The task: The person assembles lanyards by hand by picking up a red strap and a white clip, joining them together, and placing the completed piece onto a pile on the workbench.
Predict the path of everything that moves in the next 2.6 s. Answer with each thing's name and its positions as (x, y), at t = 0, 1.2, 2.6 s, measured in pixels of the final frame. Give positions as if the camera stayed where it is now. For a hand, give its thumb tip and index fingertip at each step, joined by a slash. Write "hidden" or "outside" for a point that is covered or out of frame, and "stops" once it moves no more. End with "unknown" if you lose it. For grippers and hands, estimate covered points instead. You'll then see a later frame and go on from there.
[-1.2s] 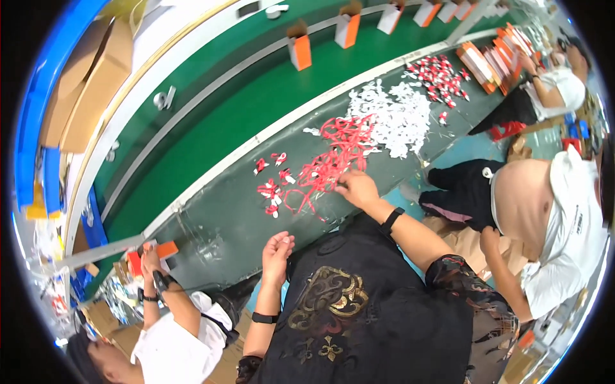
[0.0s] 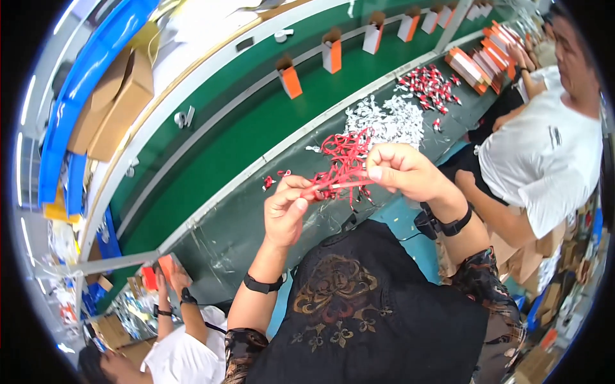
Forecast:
red lanyard strap: (336, 185) (311, 159) (319, 205)
left hand: (307, 200)/(312, 195) (297, 168)/(305, 160) (301, 212)/(302, 220)
right hand: (370, 174)/(371, 180) (325, 151)/(325, 167) (368, 154)/(365, 151)

